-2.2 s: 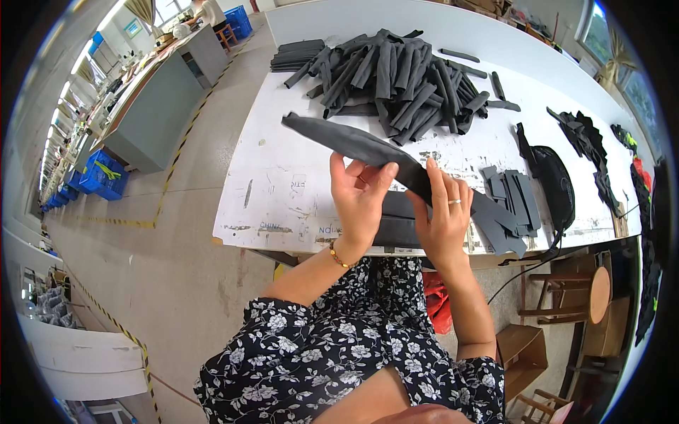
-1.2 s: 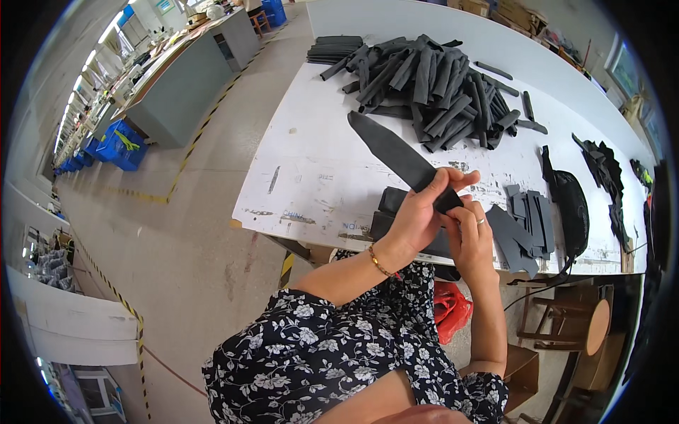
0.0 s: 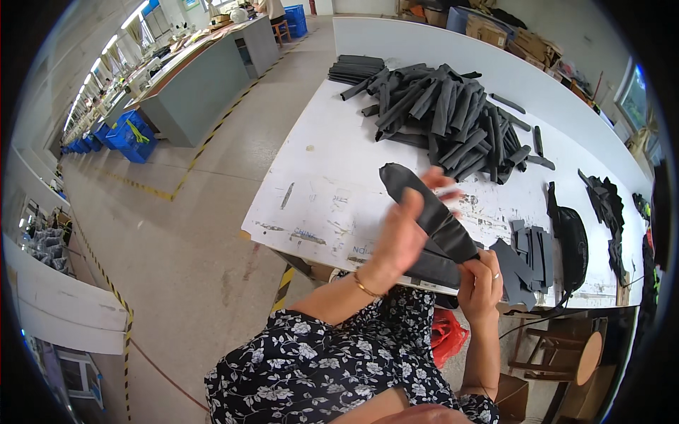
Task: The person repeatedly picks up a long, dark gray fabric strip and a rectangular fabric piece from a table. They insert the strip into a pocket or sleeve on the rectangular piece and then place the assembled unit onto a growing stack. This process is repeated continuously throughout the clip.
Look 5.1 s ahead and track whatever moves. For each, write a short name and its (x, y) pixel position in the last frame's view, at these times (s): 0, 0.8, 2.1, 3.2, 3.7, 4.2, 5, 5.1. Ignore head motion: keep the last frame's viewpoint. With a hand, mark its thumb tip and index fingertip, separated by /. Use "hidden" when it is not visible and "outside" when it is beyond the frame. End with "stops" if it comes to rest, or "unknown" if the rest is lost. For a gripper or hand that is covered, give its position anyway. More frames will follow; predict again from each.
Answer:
dark gray fabric sleeve: (429, 212) (428, 219) (424, 220) (441, 231) (431, 269) (431, 268) (439, 264) (439, 264)
left hand: (406, 190)/(439, 175) (392, 189)/(401, 161) (408, 194)/(436, 199) (395, 194)/(404, 192) (396, 247)/(394, 240) (401, 250)/(402, 239) (434, 249)/(442, 223) (437, 244)/(448, 217)
right hand: (462, 261)/(468, 263) (463, 267)/(467, 270) (449, 260)/(459, 258) (472, 249)/(480, 246) (473, 270)/(478, 269) (472, 267)/(482, 263) (436, 256)/(457, 224) (475, 246)/(495, 220)

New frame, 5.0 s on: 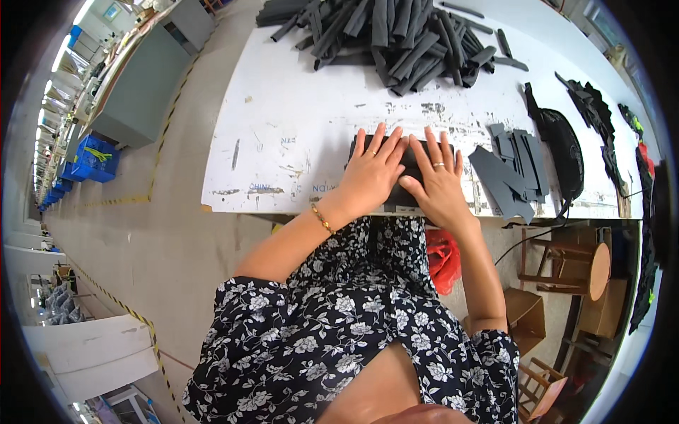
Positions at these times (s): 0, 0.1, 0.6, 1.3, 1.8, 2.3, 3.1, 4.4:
dark gray fabric sleeve: hidden hidden (369, 16) (355, 66) (367, 82) (364, 88) (352, 89) (358, 87)
flat dark insert strip: (496, 180) (496, 178) (492, 172) (437, 120) (442, 117) (451, 106) (466, 114) (437, 141)
left hand: (401, 170)/(403, 139) (402, 163)/(407, 130) (372, 27)/(362, 30) (355, 66)/(371, 66) (381, 88)/(384, 78) (375, 94)/(381, 89) (362, 87)/(374, 87) (364, 85)/(375, 85)
right hand: (404, 176)/(421, 137) (447, 157)/(464, 124) (489, 189)/(489, 181) (434, 140)/(449, 133) (428, 115)/(430, 99) (422, 114)/(424, 99) (445, 109)/(447, 96) (436, 156)/(445, 127)

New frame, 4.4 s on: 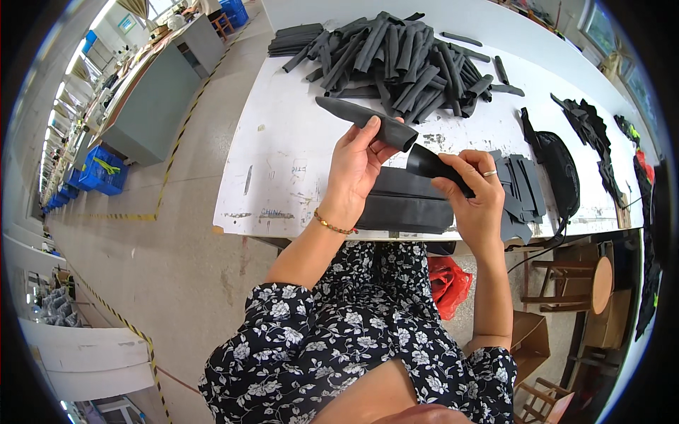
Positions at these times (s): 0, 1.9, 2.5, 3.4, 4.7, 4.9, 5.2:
dark gray fabric sleeve: (368, 120) (333, 128) (354, 143) (364, 150) (395, 147) (388, 139) (344, 129)
flat dark insert strip: (438, 169) (403, 170) hidden hidden hidden hidden hidden
left hand: (374, 118)/(383, 117) (377, 129)/(397, 132) (373, 128)/(398, 127) (377, 144)/(407, 143) (348, 132)/(350, 135) (339, 127)/(342, 134) (299, 131)/(305, 133)
right hand: (437, 183)/(445, 156) (414, 185)/(417, 168) (424, 184)/(424, 173) (431, 186)/(434, 187) (449, 151)/(451, 145) (482, 154)/(472, 147) (494, 170)/(496, 161)

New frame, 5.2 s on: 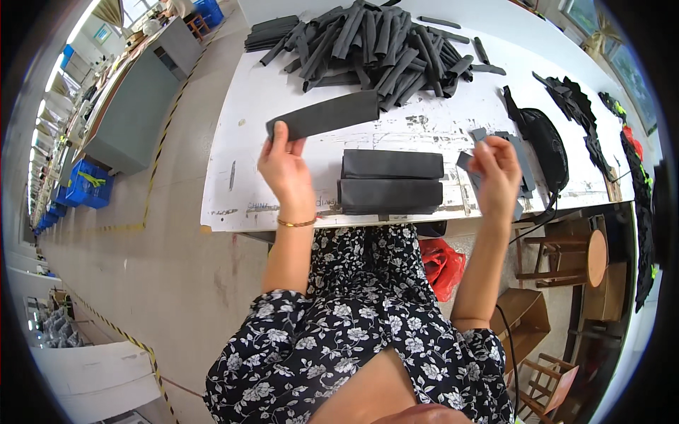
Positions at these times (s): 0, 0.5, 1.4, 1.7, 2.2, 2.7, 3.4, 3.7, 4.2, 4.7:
dark gray fabric sleeve: (324, 116) (384, 158) (381, 167) stops
dark gray fabric sleeve: hidden hidden hidden hidden (309, 81) (310, 107) (327, 113) (301, 111) (302, 123) (322, 110)
flat dark insert strip: hidden hidden (475, 172) (474, 178) (479, 135) (393, 147) (392, 130) (376, 126) (385, 158) (383, 148)
left hand: (278, 121)/(284, 123) (333, 146)/(335, 151) (325, 45)/(324, 47) (335, 42)/(331, 44) (309, 86)/(319, 81) (312, 102)/(321, 102) (335, 105)/(340, 108) (350, 110)/(343, 106) (360, 125)/(385, 129) (332, 109)/(350, 96)
right hand: (478, 145)/(481, 138) (438, 161)/(448, 141) (477, 190)/(481, 174) (473, 189)/(476, 176) (490, 139)/(492, 131) (394, 165)/(399, 138) (400, 143)/(391, 122) (391, 145)/(389, 115) (383, 173)/(383, 146) (398, 170)/(401, 161)

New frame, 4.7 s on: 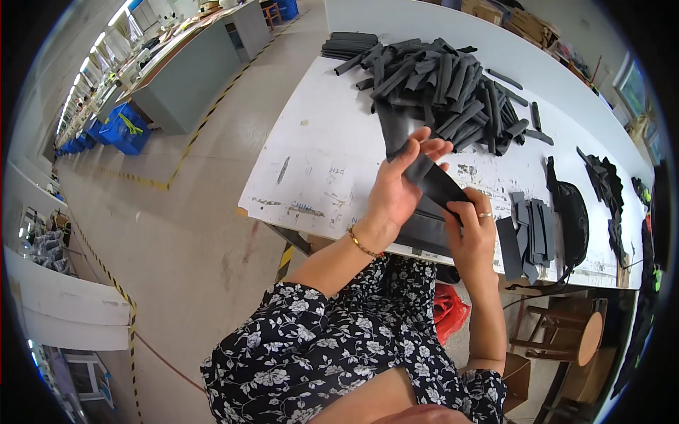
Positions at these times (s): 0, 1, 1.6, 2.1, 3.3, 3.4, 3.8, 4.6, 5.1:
dark gray fabric sleeve: (399, 138) (391, 155) (402, 160) (406, 165) (420, 180) (421, 182) (427, 185) (417, 183) (418, 180)
left hand: (410, 140)/(426, 132) (420, 154)/(434, 151) (401, 138)/(417, 127) (404, 141)/(418, 129) (392, 158)/(395, 154) (394, 163)/(399, 158) (396, 162)/(403, 151) (409, 155)/(433, 159) (404, 149)/(428, 153)
right hand: (448, 212)/(454, 205) (438, 201)/(442, 193) (471, 203)/(474, 201) (466, 205)/(469, 204) (464, 223)/(465, 225) (465, 225)/(465, 226) (470, 228)/(472, 231) (461, 228)/(464, 229) (458, 223)/(465, 218)

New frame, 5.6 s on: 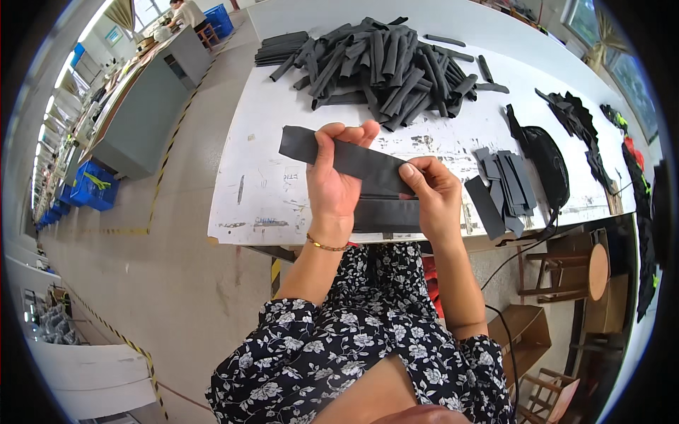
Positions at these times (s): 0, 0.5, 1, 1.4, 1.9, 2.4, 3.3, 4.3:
dark gray fabric sleeve: (352, 160) (400, 205) (393, 217) stops
dark gray fabric sleeve: hidden hidden hidden hidden (382, 93) (340, 125) (355, 134) (321, 149)
flat dark insert strip: hidden hidden hidden (495, 202) (500, 173) (417, 174) (415, 163) (395, 179)
left hand: (318, 138)/(344, 129) (361, 186)/(355, 172) (352, 178)/(347, 173) (392, 89)/(382, 91) (388, 108)/(384, 110) (353, 120)/(354, 120) (368, 129)/(374, 131) (364, 143)/(387, 147)
right hand: (404, 170)/(403, 168) (446, 198)/(446, 192) (457, 196)/(467, 190) (477, 212)/(480, 210) (507, 175)/(517, 157) (416, 190)/(431, 170) (428, 174)/(425, 157) (406, 200)/(410, 186)

